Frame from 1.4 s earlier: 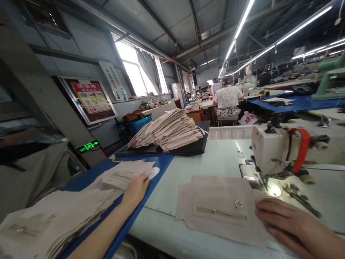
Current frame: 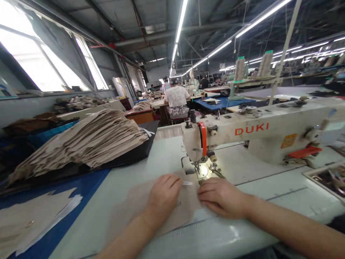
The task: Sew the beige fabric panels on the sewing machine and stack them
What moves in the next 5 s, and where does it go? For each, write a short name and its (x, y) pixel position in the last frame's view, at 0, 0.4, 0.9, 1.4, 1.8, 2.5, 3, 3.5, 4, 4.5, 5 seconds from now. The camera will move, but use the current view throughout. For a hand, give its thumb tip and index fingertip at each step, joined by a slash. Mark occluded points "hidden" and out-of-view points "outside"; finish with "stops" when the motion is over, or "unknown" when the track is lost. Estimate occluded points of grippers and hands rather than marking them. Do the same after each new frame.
beige fabric panel with zipper: (154, 209) (157, 206) (155, 206) (155, 211) (153, 206) (155, 208) (157, 194) (158, 197) (160, 191) stops
small white label: (186, 183) (182, 184) (176, 185) (171, 185) (171, 184) (172, 186) (175, 173) (177, 176) (178, 171) stops
left hand: (179, 186)/(183, 186) (187, 188)/(194, 191) (187, 181)/(194, 186) (188, 187)/(195, 191) (187, 186)/(195, 189) (188, 191)/(195, 187) (192, 177)/(196, 173) (195, 183)/(200, 177) (195, 176)/(199, 172) (196, 181)/(200, 175) (197, 179)/(200, 174)
right hand: (204, 202)/(198, 205) (204, 203)/(201, 206) (201, 203)/(198, 203) (202, 207)/(201, 206) (202, 208)/(201, 207) (200, 190)/(197, 189) (199, 180)/(199, 179) (201, 178)/(201, 179) (202, 175)/(205, 181) stops

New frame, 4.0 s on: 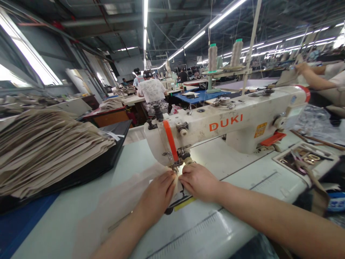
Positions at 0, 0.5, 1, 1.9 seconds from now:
beige fabric panel with zipper: (130, 211) (130, 214) (130, 212) (119, 225)
left hand: (173, 183)/(178, 177) (174, 189)/(179, 180) (175, 187)/(179, 179) (167, 195)/(173, 184)

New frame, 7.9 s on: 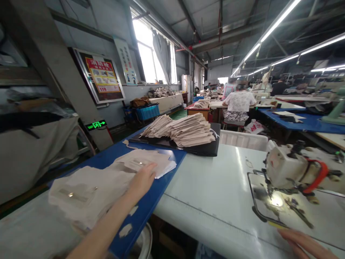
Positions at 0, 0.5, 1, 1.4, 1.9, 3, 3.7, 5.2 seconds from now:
beige fabric panel with zipper: (139, 164) (142, 162) (144, 141) (205, 201) (223, 202) (229, 202) (229, 202) (227, 192)
small white label: hidden hidden hidden hidden hidden hidden (178, 163) (238, 184)
left hand: (155, 173)/(159, 166) (152, 173)/(157, 173) (136, 142)/(137, 141) (228, 215)/(233, 210) (239, 212)/(241, 200) (171, 168)/(171, 171) (181, 167)/(180, 167) (253, 196)/(260, 201)

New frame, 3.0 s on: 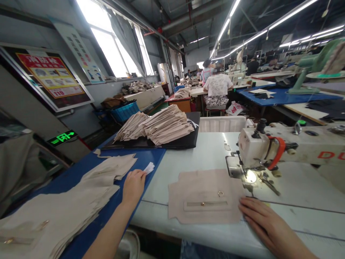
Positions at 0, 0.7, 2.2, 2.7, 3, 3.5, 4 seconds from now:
beige fabric panel with zipper: (206, 196) (206, 196) (204, 185) stops
small white label: hidden (150, 167) (215, 173) (220, 174) stops
left hand: (145, 173)/(148, 176) (154, 170)/(155, 170) (230, 182)/(236, 184) (236, 182)/(242, 186) (236, 182)/(242, 185) (235, 183)/(242, 185) (238, 188)/(240, 183)
right hand: (247, 219)/(237, 208) (245, 217)/(235, 206) (244, 210)/(237, 198) (244, 209)/(237, 197) (245, 209)/(238, 198) (249, 199)/(243, 195) (245, 187)/(243, 186)

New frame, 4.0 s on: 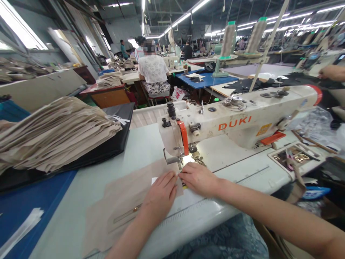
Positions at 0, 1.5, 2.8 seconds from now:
beige fabric panel with zipper: (132, 205) (142, 191) (140, 188)
small white label: (154, 181) (160, 169) (158, 166)
left hand: (174, 185)/(178, 177) (180, 173)/(184, 165) (178, 172)/(179, 164)
right hand: (181, 180)/(181, 179) (184, 167)/(185, 170) (184, 169)/(187, 172)

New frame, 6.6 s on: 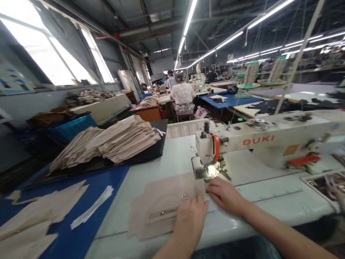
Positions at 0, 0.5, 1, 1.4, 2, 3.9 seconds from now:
beige fabric panel with zipper: (167, 206) (170, 204) (175, 203) stops
left hand: (201, 204)/(201, 198) (192, 201)/(192, 187) (102, 202)/(105, 199) (96, 209)/(99, 211) (82, 206)/(85, 208) unknown
right hand: (209, 192)/(206, 195) (207, 203)/(201, 204) (207, 211)/(202, 208) stops

